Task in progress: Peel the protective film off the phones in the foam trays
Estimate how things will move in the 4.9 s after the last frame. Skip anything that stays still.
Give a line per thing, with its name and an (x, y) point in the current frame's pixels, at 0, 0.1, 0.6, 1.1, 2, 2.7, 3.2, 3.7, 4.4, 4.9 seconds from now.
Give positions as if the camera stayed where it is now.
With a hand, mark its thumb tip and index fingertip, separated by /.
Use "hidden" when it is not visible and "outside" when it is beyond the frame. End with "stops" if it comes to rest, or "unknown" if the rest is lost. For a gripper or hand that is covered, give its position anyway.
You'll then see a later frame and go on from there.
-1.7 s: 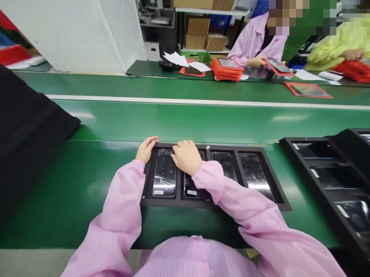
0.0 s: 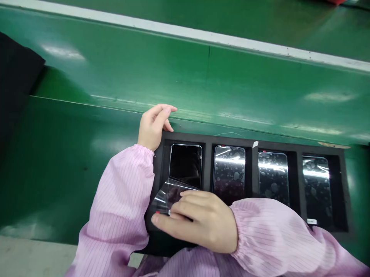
clear protective film with red tab: (172, 197) (167, 205) (164, 213) (183, 181) (183, 184) (191, 190) (184, 182) stops
clear protective film with red tab: (229, 177) (229, 177) (229, 177) (229, 177) (229, 177) (229, 177) (229, 177) (229, 177) (241, 191) (259, 195)
right hand: (167, 218)/(155, 220) (163, 231)/(159, 236) (165, 246)/(170, 245) (186, 175)/(172, 160) (179, 159)/(176, 158) (204, 163)/(202, 173) (204, 156)/(191, 143) (232, 158)/(228, 152) (236, 161)/(233, 166) (258, 165)/(262, 171)

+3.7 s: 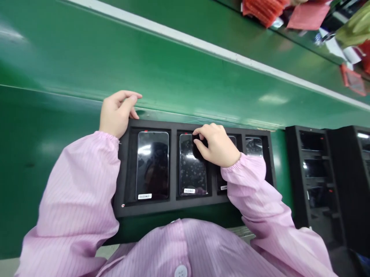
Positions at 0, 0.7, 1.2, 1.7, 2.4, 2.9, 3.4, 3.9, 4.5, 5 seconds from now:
clear protective film with red tab: (193, 165) (194, 164) (203, 165) (194, 168) (193, 172) (192, 172) (193, 172) (193, 172) (194, 165) (170, 173)
right hand: (197, 140)/(193, 136) (199, 142)/(197, 146) (215, 142)/(216, 146) (194, 145)/(198, 153) (188, 157)/(179, 154) (188, 157)/(179, 143) (190, 156)/(180, 148) (190, 157)/(180, 150) (204, 159)/(180, 147) (175, 189)/(169, 184)

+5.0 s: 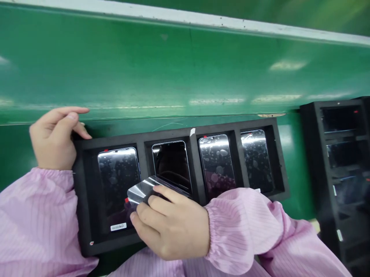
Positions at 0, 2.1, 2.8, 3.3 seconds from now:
clear protective film with red tab: (147, 191) (165, 190) (169, 181) (178, 188)
right hand: (137, 225)/(134, 215) (157, 157)/(144, 152) (172, 159)/(157, 151) (190, 157)/(190, 170)

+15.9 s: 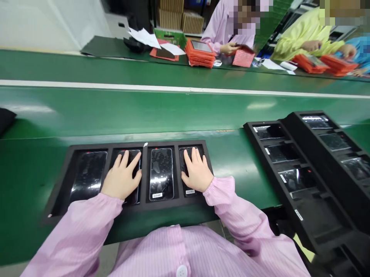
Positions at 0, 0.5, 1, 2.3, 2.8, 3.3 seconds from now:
smartphone: (88, 177) (88, 177) (88, 177) (88, 172) (87, 172) (65, 181)
smartphone: (127, 175) (124, 174) (120, 176) (125, 176) stops
smartphone: (161, 174) (161, 174) (161, 174) (166, 164) (162, 169) (164, 171)
smartphone: (192, 169) (192, 170) (204, 168) (191, 171) stops
left hand: (138, 167)/(138, 152) (136, 170)/(129, 156) (109, 169)/(113, 157) (102, 179)/(94, 165) (99, 180)/(90, 164) (49, 185)/(55, 172)
right hand: (184, 172)/(186, 151) (188, 164)/(192, 145) (212, 159)/(211, 145) (160, 176)/(164, 152) (164, 169)/(168, 151) (201, 168)/(212, 158)

